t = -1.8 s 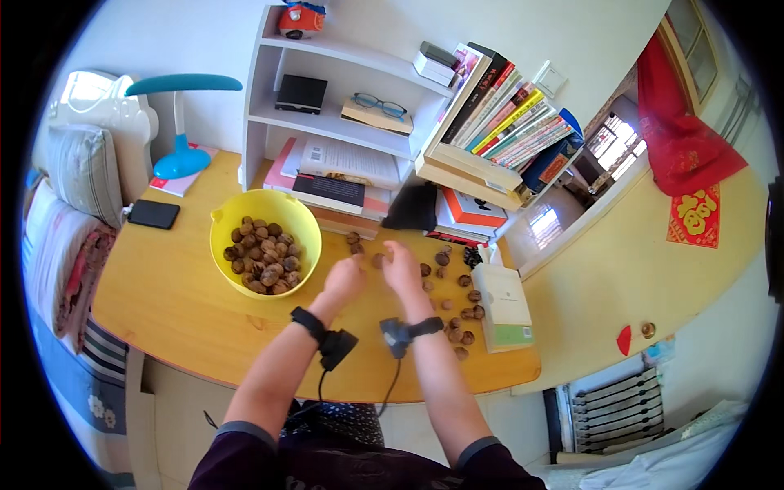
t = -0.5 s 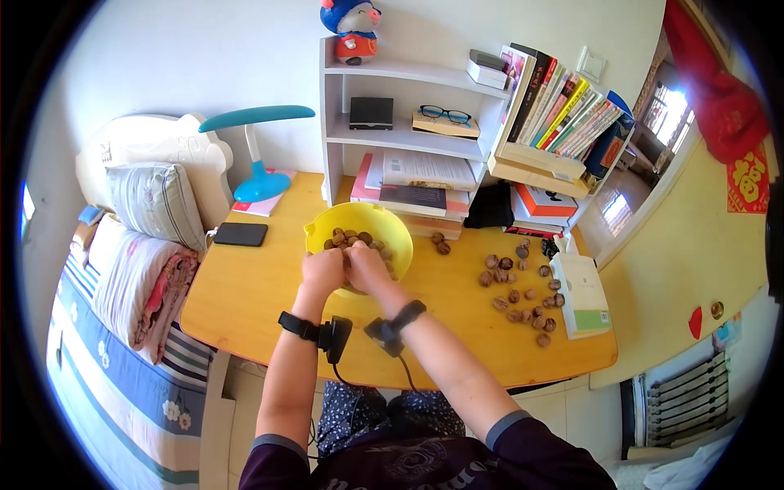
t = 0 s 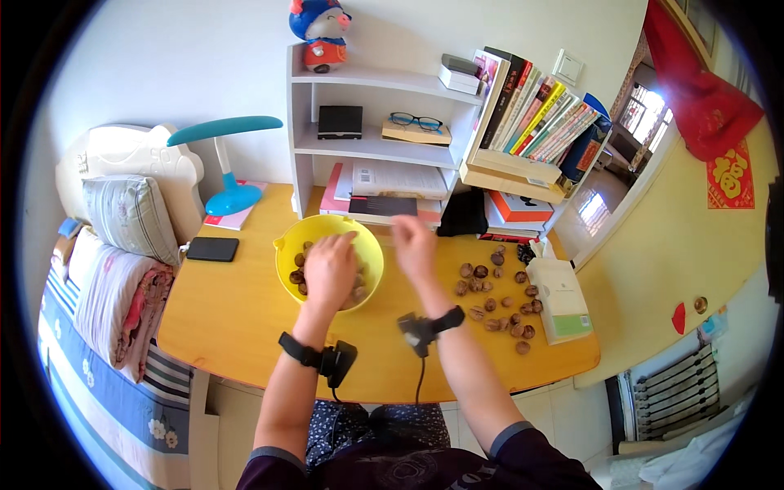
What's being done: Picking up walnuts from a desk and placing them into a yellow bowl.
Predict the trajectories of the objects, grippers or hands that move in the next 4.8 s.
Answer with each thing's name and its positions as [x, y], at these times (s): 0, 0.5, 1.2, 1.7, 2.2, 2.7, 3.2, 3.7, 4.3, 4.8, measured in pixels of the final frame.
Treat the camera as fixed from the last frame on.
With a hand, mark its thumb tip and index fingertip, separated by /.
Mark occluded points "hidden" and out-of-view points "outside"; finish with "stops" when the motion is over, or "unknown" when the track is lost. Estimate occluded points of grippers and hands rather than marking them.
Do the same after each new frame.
yellow plastic bowl: [328, 262] [328, 262] [328, 262] [328, 262] [328, 262] [328, 262] [328, 262] [328, 262] [328, 262] [365, 271]
brown walnut: [415, 259] [414, 259] [393, 234] hidden hidden hidden hidden hidden hidden hidden
brown walnut: [411, 248] [411, 248] [411, 248] [411, 248] [402, 251] [395, 254] [425, 258] hidden hidden hidden
left hand: [349, 246]/[351, 235] [412, 266]/[404, 257] [382, 239]/[384, 225] [355, 270]/[357, 263] [413, 274]/[421, 255] [409, 256]/[404, 242] [414, 265]/[422, 247] [313, 285]/[318, 274] [366, 284]/[360, 276] [400, 314]/[401, 312]
right hand: [399, 223]/[394, 216] [421, 261]/[422, 246] [391, 241]/[391, 222] [368, 262]/[366, 258] [421, 257]/[422, 245] [410, 250]/[406, 241] [422, 256]/[424, 247] [315, 280]/[319, 274] [384, 266]/[383, 259] [409, 286]/[415, 272]

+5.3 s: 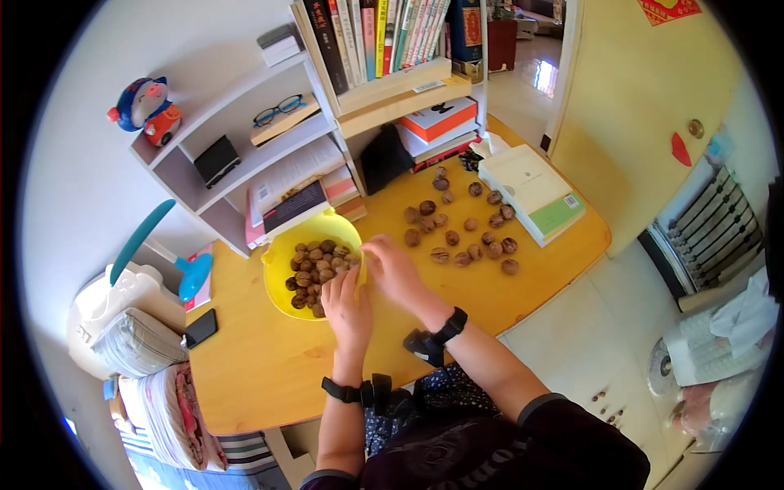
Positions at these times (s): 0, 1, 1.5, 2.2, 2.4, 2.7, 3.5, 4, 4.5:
brown walnut: [412, 238] [368, 221] hidden hidden hidden hidden hidden hidden hidden
brown walnut: [440, 255] [440, 255] [440, 255] [436, 254] [440, 251] [401, 224] hidden hidden hidden
brown walnut: [462, 258] [462, 258] [462, 258] [462, 258] [462, 258] [462, 258] [462, 258] [454, 252] [448, 246]
left hand: [360, 284]/[358, 269] [365, 238]/[353, 216] [349, 280]/[344, 261] [432, 263]/[427, 253] [441, 251]/[438, 242] [397, 241]/[389, 215] [340, 259]/[334, 243] [368, 247]/[367, 227] [444, 257]/[440, 245]
right hand: [369, 257]/[366, 246] [375, 231]/[366, 210] [354, 269]/[354, 265] [449, 249]/[440, 238] [448, 248]/[441, 242] [410, 225]/[400, 209] [341, 246]/[341, 245] [422, 236]/[413, 220] [455, 258]/[452, 252]

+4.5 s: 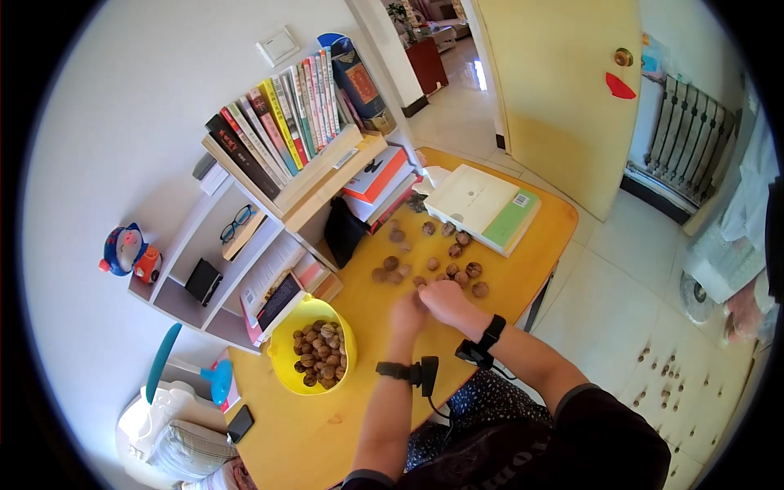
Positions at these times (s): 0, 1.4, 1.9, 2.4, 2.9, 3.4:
brown walnut: [420, 299] [420, 299] [407, 292] [325, 343] hidden hidden
left hand: [425, 299]/[418, 289] [326, 354]/[319, 345] [416, 295]/[411, 284] [335, 343]/[330, 333] [331, 368]/[326, 359] [419, 320]/[416, 308]
right hand: [432, 297]/[428, 293] [342, 339]/[333, 330] [415, 295]/[413, 293] [337, 338]/[326, 330] [333, 361]/[331, 355] [451, 283]/[448, 272]

